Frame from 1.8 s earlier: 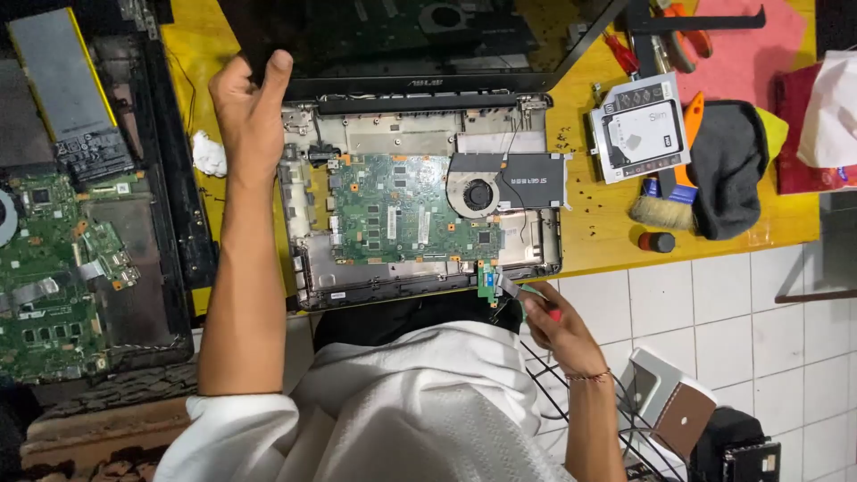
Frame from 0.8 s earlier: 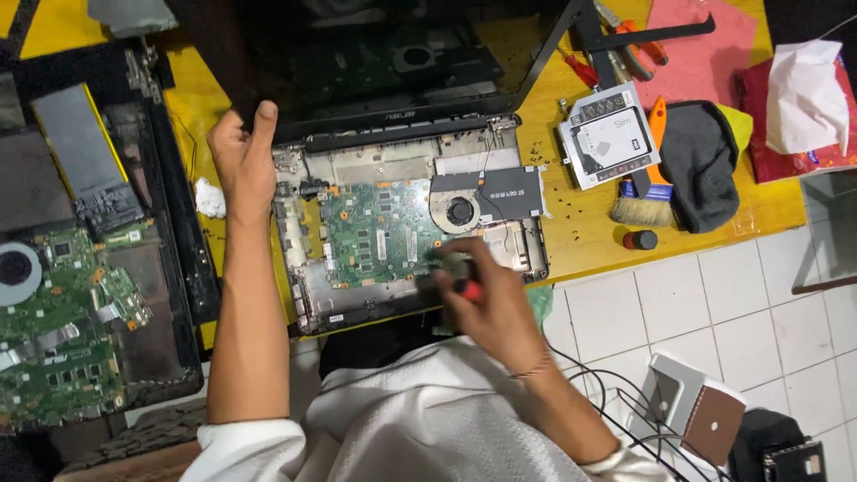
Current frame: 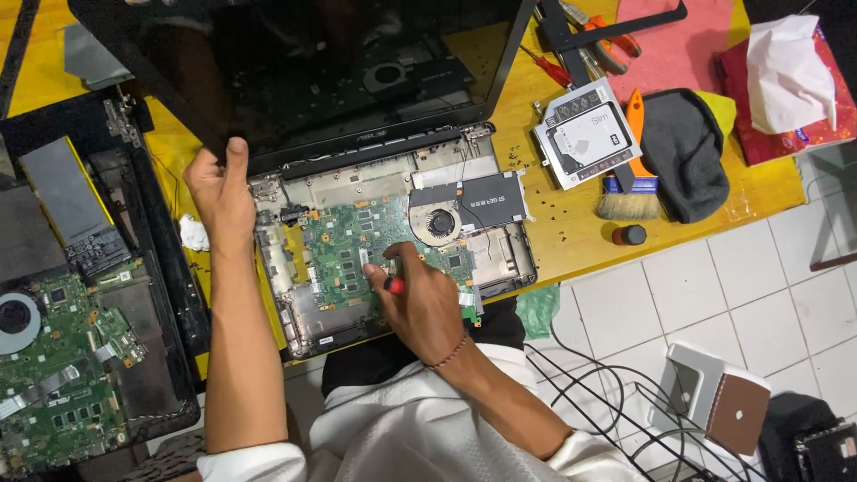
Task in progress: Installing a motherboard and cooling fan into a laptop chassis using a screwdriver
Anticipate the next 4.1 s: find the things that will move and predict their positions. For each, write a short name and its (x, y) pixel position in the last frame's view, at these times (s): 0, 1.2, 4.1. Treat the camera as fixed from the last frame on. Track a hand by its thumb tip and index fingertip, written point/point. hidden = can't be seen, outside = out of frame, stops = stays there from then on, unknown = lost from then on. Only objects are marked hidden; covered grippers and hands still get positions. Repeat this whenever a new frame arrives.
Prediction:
green motherboard with cooling fan: (372, 246) (385, 249) (382, 231)
small green USB board with ribbon cable: (386, 272) (382, 293) (385, 278)
screwdriver with red and black handle: (395, 285) (536, 256) (544, 232)
left hand: (233, 145)/(244, 151) (227, 137)/(217, 180) (169, 150)/(192, 162)
right hand: (367, 276)/(385, 263) (526, 238)/(536, 255) (531, 217)/(534, 231)

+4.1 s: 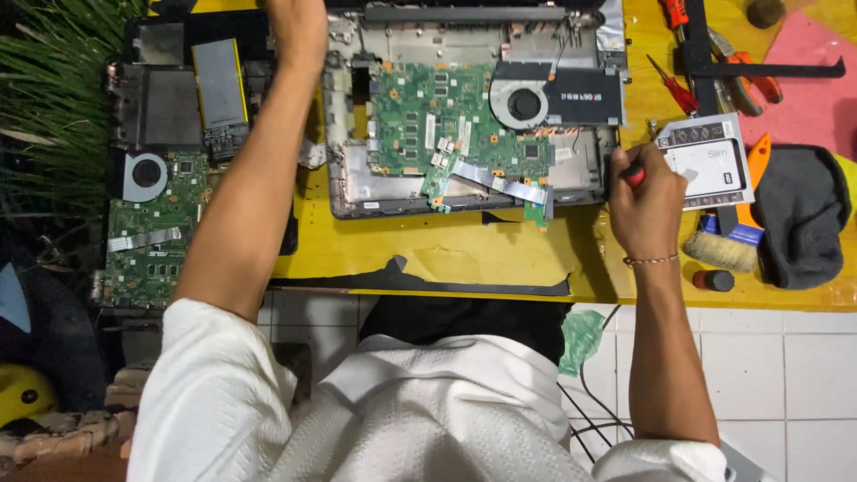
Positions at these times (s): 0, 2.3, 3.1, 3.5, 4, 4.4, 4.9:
open black ASUS laptop chassis with screen: (469, 67) (457, 46) (451, 46) (452, 50) (450, 42) (452, 21) (447, 40)
green motherboard with cooling fan: (453, 120) (441, 117) (436, 140) (436, 144) (433, 140) (435, 126) (433, 140)
small green USB board with ribbon cable: (441, 173) (424, 160) (430, 157) (430, 156) (433, 133) (449, 125) (449, 125)
screwdriver with red and black handle: (632, 174) (619, 170) (603, 167) (598, 171) (593, 167) (631, 140) (719, 46)
silver hard drive caddy: (703, 161) (703, 161) (703, 161) (703, 161) (703, 161) (703, 161) (695, 125)
left hand: outside outside outside outside outside/(287, 0) outside outside/(303, 7)
right hand: (621, 152)/(619, 171) (607, 149)/(606, 172) (599, 150)/(603, 165) (595, 147)/(599, 167) (588, 152)/(606, 163) (633, 125)/(633, 129) (711, 35)/(706, 30)

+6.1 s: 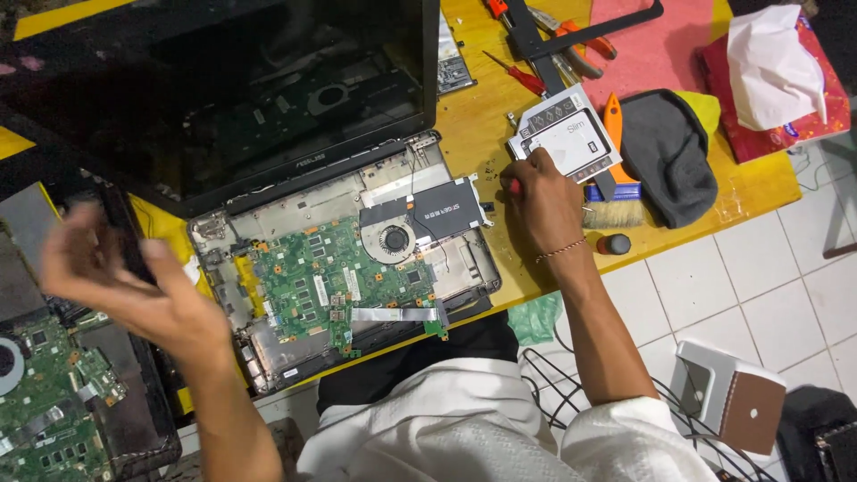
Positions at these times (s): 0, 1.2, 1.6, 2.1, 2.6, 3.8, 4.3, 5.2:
screwdriver with red and black handle: (513, 186) (563, 199) (534, 244) (531, 224) (463, 307) (472, 304) (455, 298) (466, 139)
left hand: (152, 239)/(78, 226) (329, 275)/(324, 258) (336, 286)/(330, 273) (338, 299)/(328, 283) (410, 300)/(415, 287) (384, 285)/(398, 278) (375, 278)/(390, 271) (380, 261)/(368, 236)
right hand: (510, 181)/(509, 180) (549, 185)/(557, 186) (525, 239)/(536, 229) (527, 218)/(528, 211) (438, 281)/(436, 282) (477, 303)/(471, 292) (450, 301)/(462, 288) (461, 146)/(463, 130)

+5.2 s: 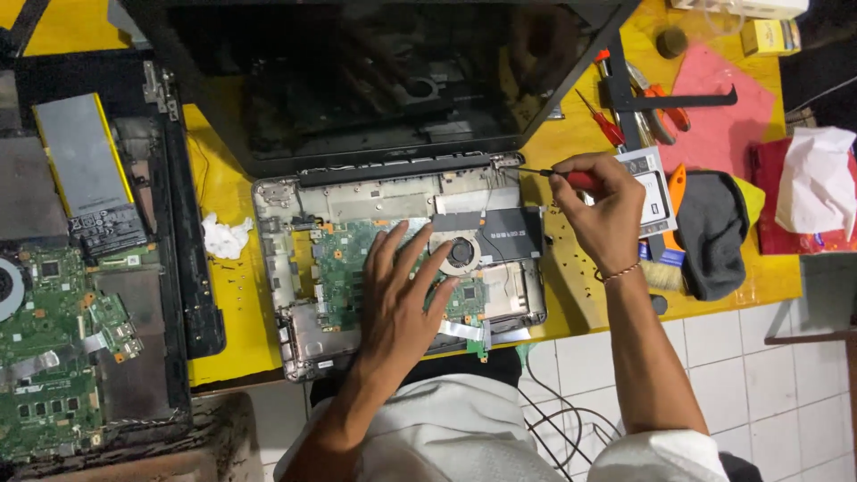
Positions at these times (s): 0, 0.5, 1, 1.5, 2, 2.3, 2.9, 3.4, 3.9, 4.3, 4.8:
screwdriver with red and black handle: (560, 175) (552, 165) (530, 145) (520, 150) (523, 148) (528, 145) (577, 277) (601, 323) (664, 351) (650, 351) (644, 348)
left hand: (455, 276)/(448, 248) (454, 276)/(444, 248) (453, 276)/(442, 250) (453, 276)/(442, 250) (452, 277)/(442, 251) (451, 277)/(443, 251) (511, 285)/(516, 261) (546, 287)/(558, 281) (581, 253)/(586, 251) (577, 251)/(586, 248) (581, 269)/(592, 270)
right hand: (552, 181)/(561, 167) (549, 172)/(552, 158) (534, 155)/(528, 144) (521, 166)/(519, 146) (525, 163)/(516, 145) (532, 156)/(527, 141) (566, 277)/(585, 268) (596, 316)/(610, 321) (687, 361)/(679, 355) (673, 358)/(666, 352) (666, 356)/(660, 350)

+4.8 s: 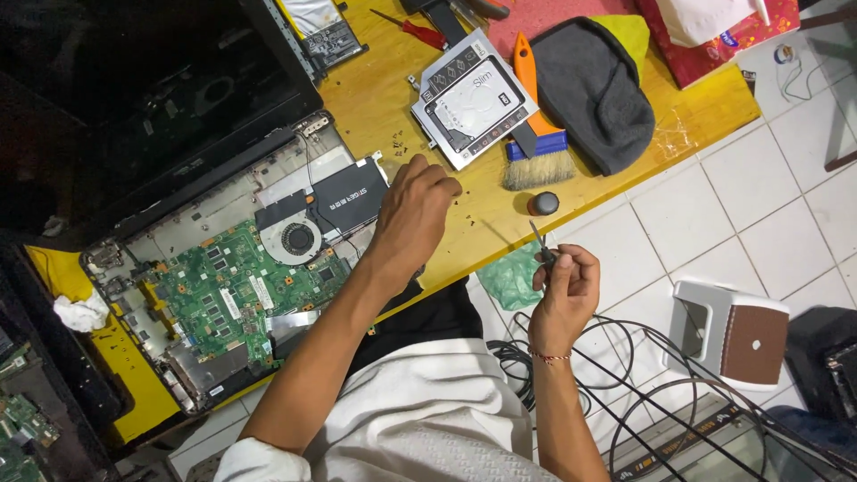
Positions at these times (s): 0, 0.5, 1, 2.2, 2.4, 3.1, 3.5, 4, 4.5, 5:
open black ASUS laptop chassis with screen: (208, 198) (208, 198) (208, 198) (208, 198) (208, 198) (208, 198) (210, 198) (211, 197) (208, 201) (195, 172)
green motherboard with cooling fan: (246, 284) (246, 284) (246, 284) (246, 284) (246, 284) (246, 284) (253, 279) (255, 278) (253, 282) (244, 259)
screwdriver with red and black handle: (546, 254) (541, 257) (539, 209) (548, 88) (519, 116) (487, 167) (412, 211) (406, 197) (420, 192) (437, 152)
silver hard drive caddy: (473, 100) (473, 100) (473, 100) (536, 37) (526, 59) (504, 74) stops
left hand: (444, 200)/(455, 197) (447, 204)/(451, 202) (437, 222)/(441, 207) (274, 307)/(258, 288) (230, 313)/(199, 296) (59, 286)/outside (16, 260)/(11, 240) outside/(15, 240) outside/(3, 240) outside
right hand: (569, 255)/(565, 250) (563, 257)/(558, 251) (509, 203)/(530, 205) (567, 67)/(565, 41) (546, 85)/(534, 65) (464, 175)/(473, 160) (391, 227)/(416, 228) (377, 210)/(402, 218) (381, 207)/(410, 216) (389, 165)/(423, 173)

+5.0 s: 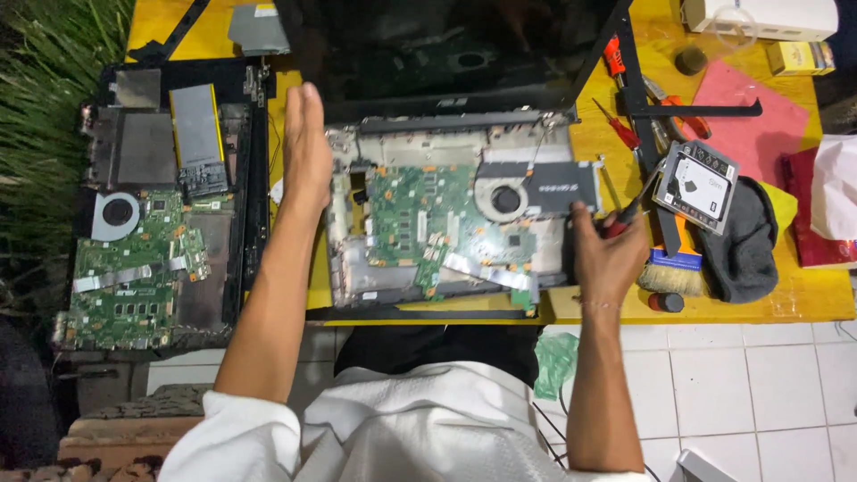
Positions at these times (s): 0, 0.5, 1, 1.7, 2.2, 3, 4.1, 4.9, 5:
open black ASUS laptop chassis with screen: (451, 141) (500, 96) (520, 87) (443, 161) (434, 167) stops
green motherboard with cooling fan: (446, 217) (498, 127) (513, 78) (438, 227) (426, 233) (428, 232) (440, 209) (416, 164) (412, 158)
small green USB board with ribbon cable: (431, 264) (483, 181) (498, 132) (421, 267) (410, 275) (409, 274) (427, 253) (409, 210) (406, 207)
screwdriver with red and black handle: (627, 214) (732, 114) (779, 53) (595, 228) (575, 238) (578, 251) (566, 266) stops
left hand: (307, 89)/(292, 84) outside outside (313, 103)/(323, 98) (309, 113)/(295, 110) (369, 209)/(343, 144) (394, 264)/(413, 174) (376, 229)/(365, 123) (372, 224)/(359, 118)
right hand: (579, 206)/(604, 224) (658, 113)/(703, 126) (697, 58)/(742, 75) (557, 219)/(576, 239) (544, 235)/(560, 251) (554, 245)/(569, 254) (541, 261)/(549, 269) stops

